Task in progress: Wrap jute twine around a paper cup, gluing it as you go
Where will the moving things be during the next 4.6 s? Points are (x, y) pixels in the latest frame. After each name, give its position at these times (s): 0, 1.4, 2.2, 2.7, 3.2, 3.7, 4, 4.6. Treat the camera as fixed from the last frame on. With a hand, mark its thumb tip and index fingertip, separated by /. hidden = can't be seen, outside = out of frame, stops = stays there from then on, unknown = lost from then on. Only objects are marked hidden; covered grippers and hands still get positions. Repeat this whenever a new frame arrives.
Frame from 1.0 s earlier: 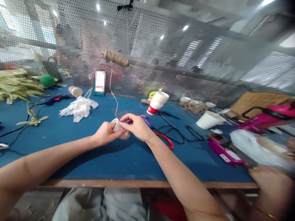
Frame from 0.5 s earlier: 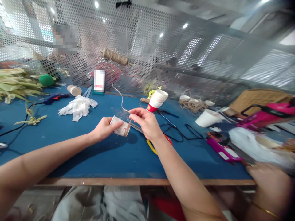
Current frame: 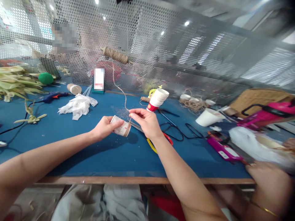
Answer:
white printed paper cup with twine wrap: (121, 126) (121, 125) (116, 121) (116, 121) (118, 118) (119, 121) (122, 122) (118, 124)
jute twine strand: (125, 102) (122, 103) (117, 102) (117, 103) (118, 102) (118, 100) (120, 100) (117, 99)
left hand: (125, 121)/(123, 126) (123, 121)/(122, 125) (118, 112)/(116, 119) (115, 113)/(120, 115) (119, 115)/(120, 115) (120, 115)/(121, 121) (123, 122)/(125, 127) (121, 116)/(122, 122)
right hand: (131, 114)/(130, 112) (127, 118)/(125, 116) (122, 125)/(123, 125) (125, 123)/(124, 122) (124, 123)/(127, 122) (131, 114)/(128, 117) (134, 110)/(125, 115) (126, 123)/(124, 117)

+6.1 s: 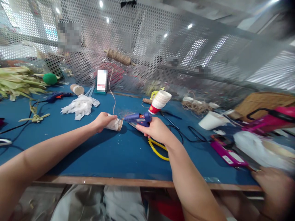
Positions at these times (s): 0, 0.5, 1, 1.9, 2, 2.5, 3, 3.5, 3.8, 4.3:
blue hot glue gun: (139, 119) (137, 122) (137, 124) (138, 120) (137, 120) (138, 121) (138, 119) (137, 123) (138, 123) (136, 125)
right hand: (136, 126)/(140, 128) (136, 129)/(139, 131) (136, 130)/(140, 132) (136, 127)/(141, 130) (136, 126)/(140, 130) (136, 128)/(141, 132) (136, 126)/(141, 130) (136, 129)/(141, 133) (137, 129)/(140, 133) (136, 132)/(142, 135)

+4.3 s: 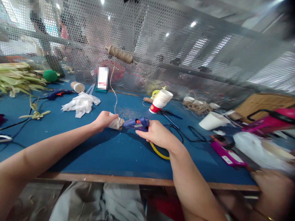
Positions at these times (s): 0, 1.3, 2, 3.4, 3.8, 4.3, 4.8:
white printed paper cup with twine wrap: (116, 123) (120, 123) (123, 127) (123, 125) (123, 125) (119, 121) (119, 120)
blue hot glue gun: (138, 124) (145, 111) hidden hidden hidden (147, 116) (147, 116)
jute twine strand: (117, 101) (120, 100) (126, 97) (130, 98) (128, 98) (125, 101) (126, 100)
left hand: (120, 116)/(115, 121) (122, 117)/(120, 123) (126, 120)/(122, 126) (126, 119)/(123, 125) (127, 118)/(123, 123) (121, 112)/(119, 119) (122, 113)/(120, 119)
right hand: (137, 131)/(143, 134) (144, 113)/(145, 119) (124, 117)/(126, 119) (128, 115)/(130, 119) (128, 114)/(128, 119) (125, 127)/(128, 126) (126, 125)/(129, 126)

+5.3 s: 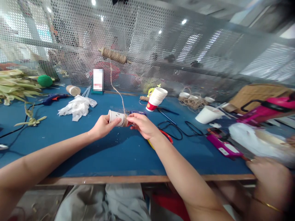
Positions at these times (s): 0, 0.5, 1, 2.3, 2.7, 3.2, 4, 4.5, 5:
white printed paper cup with twine wrap: (118, 118) (119, 120) (118, 122) (114, 124) stops
blue hot glue gun: (141, 114) (141, 114) (141, 114) (148, 106) (138, 118) (136, 121) (137, 118) stops
jute twine strand: (123, 100) (123, 102) (119, 100) (110, 99) stops
left hand: (121, 120)/(123, 120) (123, 122)/(123, 121) (122, 119)/(122, 122) (116, 117)/(114, 122) (116, 117)/(113, 122) (116, 116)/(114, 122) (116, 117)/(113, 123) stops
right hand: (127, 118)/(127, 119) (125, 121)/(128, 122) (127, 115)/(123, 114) (143, 114)/(144, 114) (135, 126)/(141, 128) (136, 129)/(140, 130) (136, 126)/(141, 128) (136, 127)/(142, 129) (134, 125)/(140, 127)

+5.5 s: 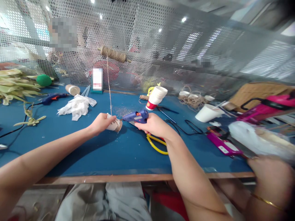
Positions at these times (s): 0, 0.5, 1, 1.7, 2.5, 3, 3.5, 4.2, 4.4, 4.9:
white printed paper cup with twine wrap: (114, 124) (114, 124) (114, 124) (115, 124) (119, 123) (120, 126) (118, 125) (120, 126) stops
blue hot glue gun: (137, 117) (137, 120) (137, 119) (135, 116) (143, 110) (143, 115) stops
jute twine strand: (110, 98) (110, 98) (110, 99) (111, 98) (113, 97) (114, 98) (131, 98) (130, 99) (129, 100) (127, 99)
left hand: (116, 118)/(114, 123) (116, 117)/(114, 122) (116, 117)/(114, 123) (116, 117)/(114, 123) (121, 118)/(121, 124) (123, 123)/(120, 129) (121, 117)/(121, 123) (123, 121)/(123, 125) (124, 121)/(124, 125) (123, 124)/(123, 127)
right hand: (135, 125)/(141, 127) (137, 128)/(142, 129) (136, 126)/(141, 128) (134, 124)/(139, 127) (140, 112)/(142, 115) (115, 115)/(114, 115) (129, 110)/(127, 109) (128, 111)/(127, 111) (127, 111)/(127, 111) (125, 114)/(125, 113)

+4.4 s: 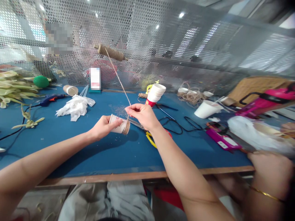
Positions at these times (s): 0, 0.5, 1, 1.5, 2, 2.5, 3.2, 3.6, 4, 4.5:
white printed paper cup with twine wrap: (120, 125) (120, 123) (120, 122) (120, 120) (115, 123) (114, 123) (117, 125) (124, 136) (122, 132) (115, 124)
jute twine strand: (128, 98) (125, 98) (121, 98) (121, 97) (116, 100) (116, 99) (116, 93) (117, 104) (100, 98) (101, 101)
left hand: (122, 120)/(123, 124) (122, 122)/(122, 126) (121, 126)/(118, 130) (121, 127)/(121, 125) (121, 123)/(120, 122) (120, 123)/(118, 123) (121, 127)/(120, 125) (126, 139)/(126, 134) (124, 135)/(124, 130) (120, 125)/(116, 125)
right hand: (126, 110)/(125, 110) (124, 112)/(123, 112) (124, 113)/(126, 116) (124, 111)/(126, 117) (118, 117)/(121, 119) (118, 117)/(120, 119) (113, 79)/(110, 79) (122, 127)/(121, 127) (116, 118)/(112, 114) (118, 119)/(116, 120)

